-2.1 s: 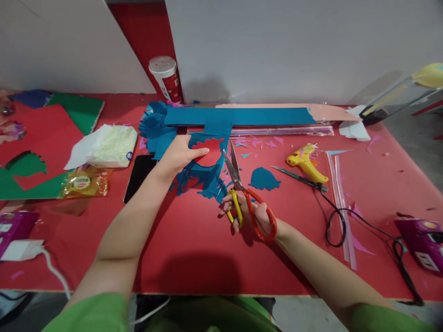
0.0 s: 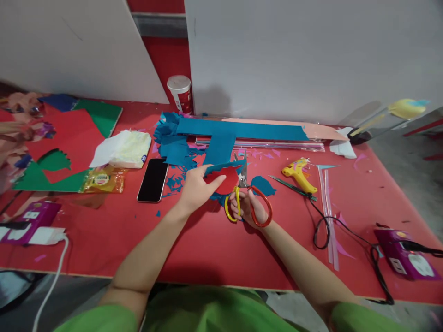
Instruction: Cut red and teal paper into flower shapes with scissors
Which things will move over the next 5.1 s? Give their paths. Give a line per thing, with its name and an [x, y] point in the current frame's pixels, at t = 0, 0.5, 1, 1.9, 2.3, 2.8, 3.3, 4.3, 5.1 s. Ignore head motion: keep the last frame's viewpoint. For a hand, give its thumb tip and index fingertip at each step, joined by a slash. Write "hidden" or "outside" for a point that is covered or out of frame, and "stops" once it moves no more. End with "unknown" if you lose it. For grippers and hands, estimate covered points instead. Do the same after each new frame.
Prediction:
scissors with red and yellow handles: [244, 190] [231, 196] [225, 204] stops
red leaf template with teal paper piece: [225, 178] [191, 166] [195, 170] [202, 174] [202, 173] stops
left hand: [227, 175]/[224, 168] [193, 161]/[190, 156] [197, 166]/[189, 167] [205, 170]/[201, 167] [204, 169]/[200, 165] [203, 168]/[196, 168] [203, 168]/[196, 167] [203, 167]/[197, 165] [203, 166]/[197, 163]
right hand: [248, 188]/[235, 200] [233, 203]/[223, 209] [224, 212]/[215, 219] [223, 213]/[219, 223] [222, 213]/[221, 226] [221, 213]/[223, 227] [222, 212]/[224, 226] [222, 211]/[226, 225] [223, 212]/[228, 226]

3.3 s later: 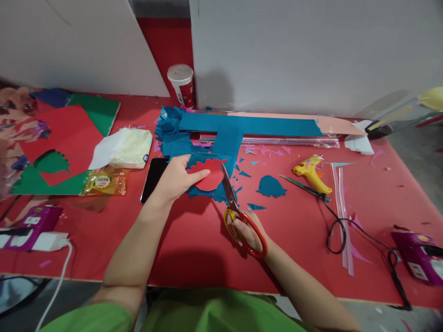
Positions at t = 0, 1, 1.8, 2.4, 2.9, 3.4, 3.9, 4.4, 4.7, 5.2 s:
left hand: [211, 170]/[202, 169] [210, 170]/[203, 166] [211, 168]/[204, 165] [210, 168]/[203, 165] [211, 169]/[206, 163] [213, 169]/[206, 165] [219, 169]/[214, 163] [213, 170]/[205, 164] [213, 170]/[204, 164] [214, 168]/[209, 162]
right hand: [232, 217]/[234, 231] [232, 216]/[236, 230] [233, 217]/[238, 231] stops

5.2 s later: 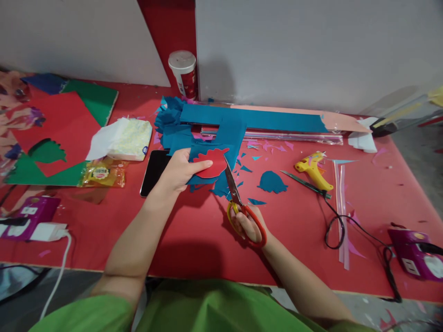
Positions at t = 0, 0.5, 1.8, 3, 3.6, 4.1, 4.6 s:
scissors with red and yellow handles: [237, 200] [238, 197] [267, 188] [250, 188] [240, 193] [240, 195] [244, 198]
red leaf template with teal paper piece: [211, 163] [211, 158] [239, 189] [219, 172] [212, 168] [218, 175] [228, 183]
left hand: [216, 162]/[211, 156] [217, 156]/[210, 151] [243, 183]/[240, 177] [223, 161]/[218, 159] [216, 155]/[210, 153] [225, 165]/[219, 159] [235, 170]/[227, 166]
right hand: [235, 211]/[240, 227] [234, 213]/[226, 214] [247, 191]/[250, 196] [247, 196]/[238, 188] [253, 213]/[230, 198] [255, 217]/[229, 202] [259, 212]/[230, 202]

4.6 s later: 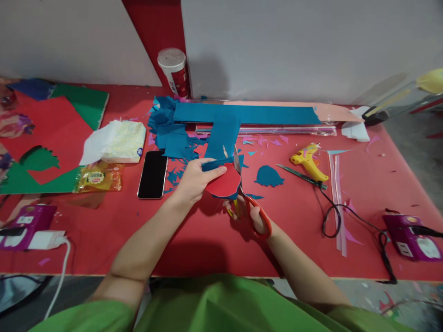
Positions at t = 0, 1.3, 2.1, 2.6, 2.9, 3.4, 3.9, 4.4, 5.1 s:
scissors with red and yellow handles: [242, 194] [251, 209] stops
red leaf template with teal paper piece: [224, 180] [236, 185] [239, 187] [241, 188] [241, 188] [241, 188] [242, 187] [241, 187] [239, 185]
left hand: [230, 167]/[223, 162] [239, 172]/[232, 172] [239, 174]/[229, 174] [241, 176]/[230, 177] [242, 176]/[231, 178] [242, 176]/[232, 178] [241, 176]/[231, 178] [241, 175]/[233, 171] [238, 173]/[232, 168]
right hand: [256, 206]/[228, 199] [256, 204]/[233, 211] [252, 206]/[234, 216] [250, 206]/[231, 215] [250, 206]/[231, 216] [251, 205]/[233, 215] [251, 205]/[236, 216] stops

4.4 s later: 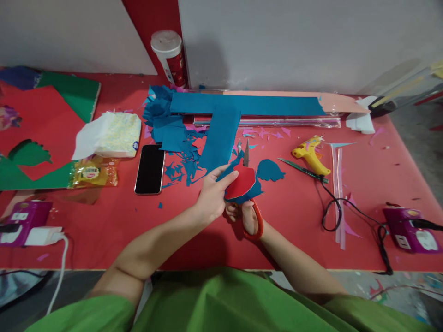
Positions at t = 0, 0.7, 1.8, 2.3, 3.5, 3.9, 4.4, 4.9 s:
scissors with red and yellow handles: [251, 207] [251, 207] [250, 206] [250, 205] [251, 188] [265, 181] [263, 184] [282, 182]
red leaf template with teal paper piece: [241, 182] [238, 179] [238, 179] [238, 180] [236, 180] [229, 197] [231, 199] [241, 188]
left hand: [241, 169]/[233, 165] [238, 167]/[231, 162] [237, 167]/[229, 163] [238, 167]/[230, 162] [241, 170]/[235, 164] [236, 186]/[240, 181] [238, 190]/[242, 180] [244, 186]/[239, 185]
right hand: [252, 201]/[235, 212] [251, 201]/[236, 212] [248, 201]/[236, 214] [248, 200]/[237, 214] [252, 186]/[241, 204] [252, 186]/[243, 192] [238, 189]/[241, 187] [253, 182]/[258, 182]

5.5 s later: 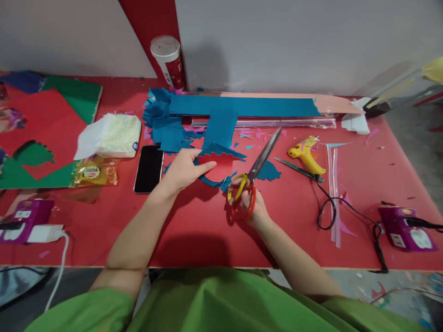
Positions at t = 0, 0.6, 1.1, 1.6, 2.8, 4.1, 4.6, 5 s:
scissors with red and yellow handles: [250, 178] [244, 181] [243, 185] [251, 184] [257, 182] [257, 178] [248, 183] [265, 179]
red leaf template with teal paper piece: [219, 166] [210, 147] [218, 151] [228, 156] [238, 162] [223, 187] [221, 193] [234, 177]
left hand: [218, 164]/[211, 167] [211, 145]/[207, 143] [219, 150]/[215, 145] [230, 159]/[226, 151] [242, 161]/[236, 156] [223, 186]/[225, 180] [223, 192]/[229, 181] [235, 172]/[231, 165]
right hand: [242, 190]/[235, 185] [242, 199]/[229, 187] [246, 194]/[228, 188] [255, 194]/[235, 193] [261, 190]/[243, 196] [252, 184]/[243, 188] [229, 193]/[237, 198] [243, 182]/[252, 190]

